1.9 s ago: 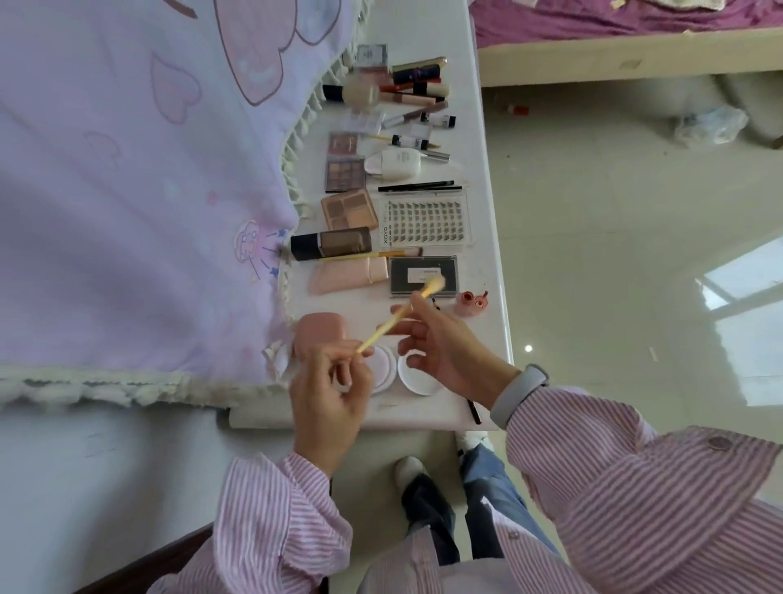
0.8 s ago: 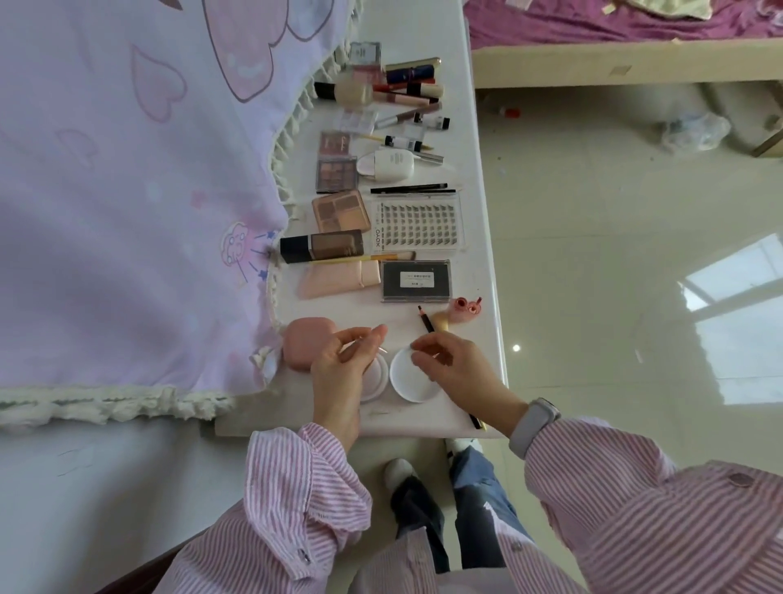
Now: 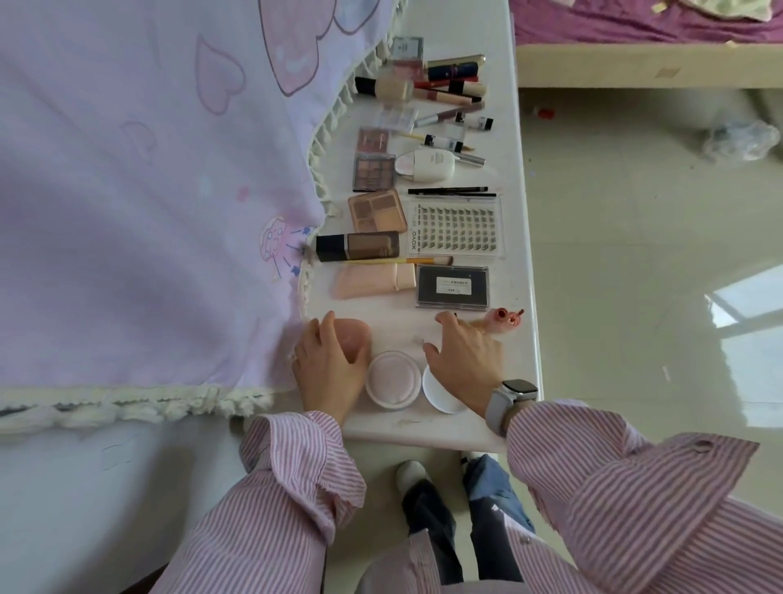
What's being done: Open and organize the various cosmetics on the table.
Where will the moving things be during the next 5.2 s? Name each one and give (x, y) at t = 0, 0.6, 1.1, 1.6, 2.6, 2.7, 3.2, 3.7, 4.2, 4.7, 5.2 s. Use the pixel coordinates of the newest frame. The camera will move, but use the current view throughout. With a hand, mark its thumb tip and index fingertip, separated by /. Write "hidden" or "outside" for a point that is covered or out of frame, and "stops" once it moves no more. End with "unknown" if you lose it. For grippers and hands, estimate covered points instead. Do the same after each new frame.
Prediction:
round pink cushion compact: (347, 339) (349, 314) (404, 305) (416, 320) (386, 334) (385, 336) (366, 367) (323, 374) (329, 377) (341, 364) (341, 364)
left hand: (367, 340)/(326, 311) (346, 287)/(352, 289) (367, 302)/(378, 283) (398, 320)/(400, 289) (355, 300)/(405, 320) (356, 303)/(402, 321) (339, 344)/(394, 367) (342, 393)/(307, 384) (353, 415)/(325, 385) (408, 239)/(389, 219) (609, 26)/(574, 1)
right hand: (427, 331)/(439, 312) (376, 331)/(381, 277) (428, 314)/(420, 271) (427, 311)/(398, 293) (403, 347)/(385, 315) (401, 346)/(383, 315) (390, 312)/(378, 316) (325, 316)/(340, 336) (338, 327)/(335, 322) (464, 202)/(438, 204) (674, 16)/(623, 26)

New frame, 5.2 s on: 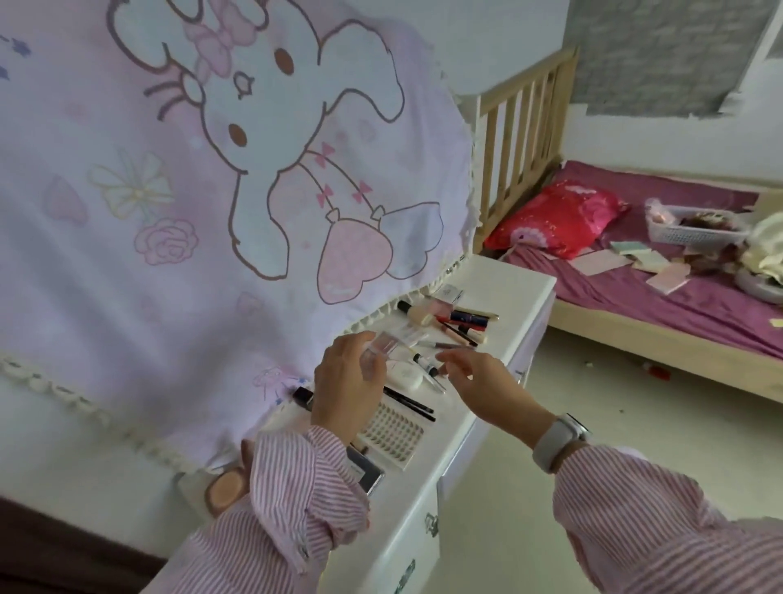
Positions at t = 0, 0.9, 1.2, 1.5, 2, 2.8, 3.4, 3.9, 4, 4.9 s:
black rectangular powder compact: (363, 470) (363, 470) (363, 470) (363, 470) (353, 477) (351, 472) (382, 468) (385, 452) (374, 448) (293, 418)
left hand: (380, 353)/(375, 334) (321, 452)/(300, 458) (372, 489)/(351, 508) (401, 504)/(384, 526) (396, 490)/(382, 510) (387, 486)/(375, 504) (380, 483)/(371, 480) (381, 482)/(364, 475) (368, 481)/(355, 466) (336, 427)/(319, 446)
right hand: (447, 360)/(434, 352) (347, 402)/(338, 415) (354, 447)/(333, 469) (360, 465)/(332, 497) (361, 464)/(332, 490) (357, 470)/(332, 487) (390, 465)/(379, 476) (362, 452)/(362, 465) (342, 444)/(347, 452) (263, 387)/(284, 382)

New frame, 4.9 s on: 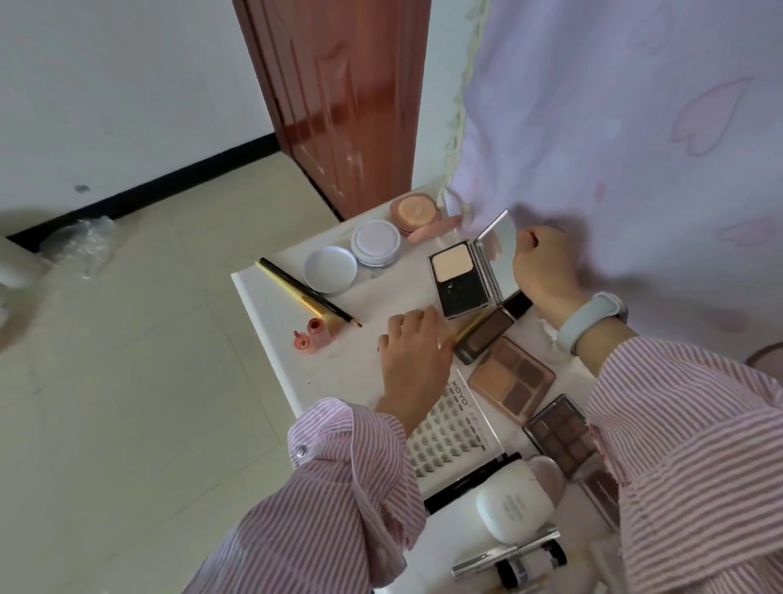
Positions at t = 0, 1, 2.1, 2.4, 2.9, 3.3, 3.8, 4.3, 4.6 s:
black rectangular powder compact: (467, 274) (450, 270) (450, 265) stops
peach cosmetic tube: (456, 307) (456, 307) (457, 316) (434, 316) (408, 347) (425, 337) (434, 308) (418, 304) (410, 306)
peach tube cap: hidden hidden (426, 328) (391, 331) (366, 358) (378, 350) (360, 364) (383, 310) (382, 310)
left hand: (450, 343)/(431, 315) (450, 345)/(439, 308) (435, 342)/(427, 307) (406, 339)/(395, 295) (353, 324)/(358, 334) (396, 378)/(394, 324) (355, 347)/(355, 345) (376, 302)/(368, 312) (384, 300)/(375, 305)
right hand: (529, 232)/(526, 258) (504, 238)/(501, 238) (491, 275)/(494, 240) (455, 280)/(458, 277) (418, 311)/(413, 328) (437, 304)/(434, 319) (453, 303)/(455, 299) (449, 306)/(444, 290) (450, 302)/(436, 299)

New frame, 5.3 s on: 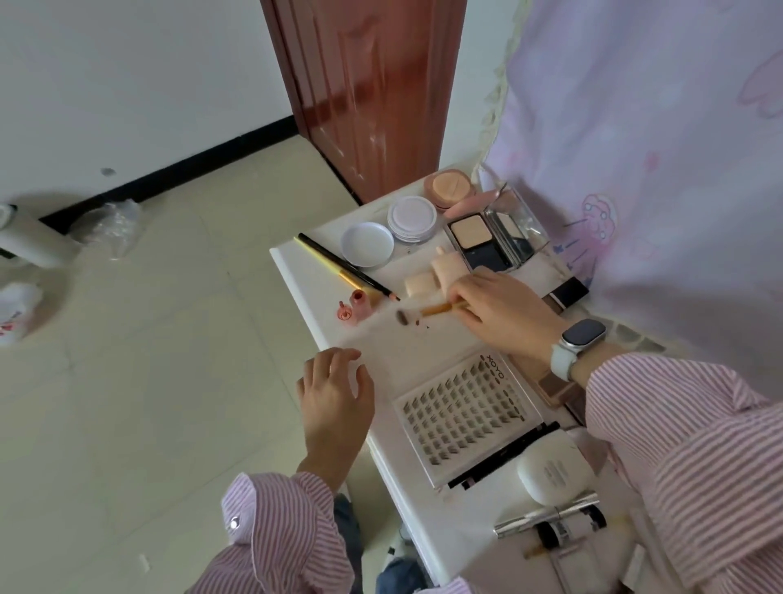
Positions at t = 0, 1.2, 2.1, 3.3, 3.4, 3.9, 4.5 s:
yellow makeup brush with brown bristles: (450, 306) (334, 186) (345, 273) stops
brown glass foundation bottle: (542, 309) (542, 309) (542, 309) (511, 308) (508, 323) (499, 328) (464, 320)
black square bottle cap: (569, 293) (569, 293) (569, 293) (560, 308) (548, 322) (536, 316) (601, 278)
left hand: (359, 372)/(356, 357) (311, 258)/(290, 233) (321, 298)/(322, 256) (479, 351)/(466, 280) (491, 361)/(493, 285) (476, 352)/(476, 306) (453, 337)/(442, 307)
right hand: (452, 301)/(453, 300) (331, 163)/(329, 177) (406, 254)/(391, 250) (533, 315)/(526, 294) (519, 324)/(507, 308) (517, 288)/(516, 302) (588, 250)/(587, 262)

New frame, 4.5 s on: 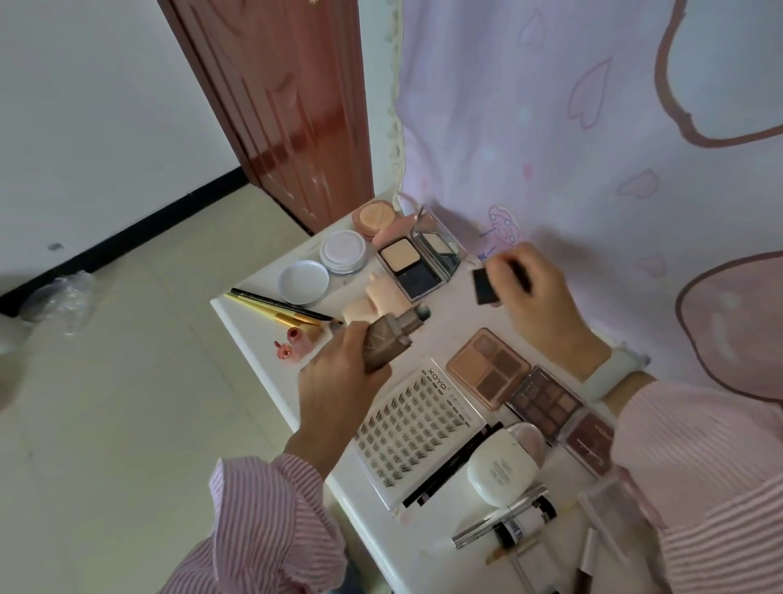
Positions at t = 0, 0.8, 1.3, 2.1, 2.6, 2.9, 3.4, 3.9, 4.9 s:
brown glass foundation bottle: (384, 340) (441, 283) (448, 280) stops
black square bottle cap: (495, 283) (477, 307) (466, 306) stops
clear false eyelash box: (412, 432) (412, 432) (412, 432) (377, 433) (341, 449) (308, 436) (310, 439) (301, 430) (308, 485)
left hand: (385, 358)/(371, 331) (457, 286)/(440, 265) (463, 283)/(439, 260) (323, 437)/(311, 412) (289, 449)/(303, 445) (245, 419)/(277, 423) (247, 406)/(297, 413) (256, 404)/(304, 386) (274, 419)/(310, 424)
right hand: (480, 259)/(483, 270) (476, 316)/(472, 300) (483, 308)/(480, 272) (393, 477)/(349, 421) (371, 443)/(357, 385) (346, 455)/(333, 399) (347, 448)/(326, 425) (363, 436)/(363, 421) (375, 378)/(376, 370)

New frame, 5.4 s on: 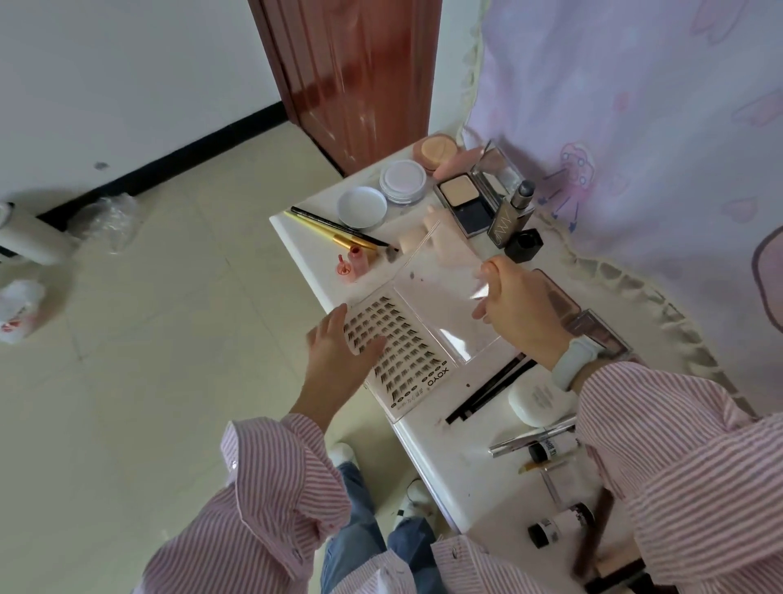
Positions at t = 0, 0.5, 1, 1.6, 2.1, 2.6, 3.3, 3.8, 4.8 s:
clear false eyelash box: (398, 349) (401, 338) (399, 327) stops
peach four-pan makeup palette: (554, 298) (554, 298) (541, 294) (530, 293) (476, 320) (562, 261) (546, 287) stops
white oval cosmetic bottle: (540, 398) (540, 398) (540, 398) (540, 398) (540, 398) (540, 398) (540, 398) (540, 398) (520, 421)
left hand: (380, 330)/(342, 298) (419, 354)/(365, 292) (435, 344)/(374, 289) (479, 260)/(505, 295) (449, 280)/(463, 263) (511, 256)/(526, 254) (528, 384)/(516, 361) (536, 402)/(503, 382) (522, 414)/(520, 382)
right hand: (481, 276)/(474, 271) (513, 254)/(497, 260) (523, 320)/(536, 276) (496, 351)/(506, 233) (483, 349)/(468, 298) (678, 230)/(657, 235) (614, 256)/(600, 264) (579, 350)/(577, 323) (548, 414)/(549, 420)

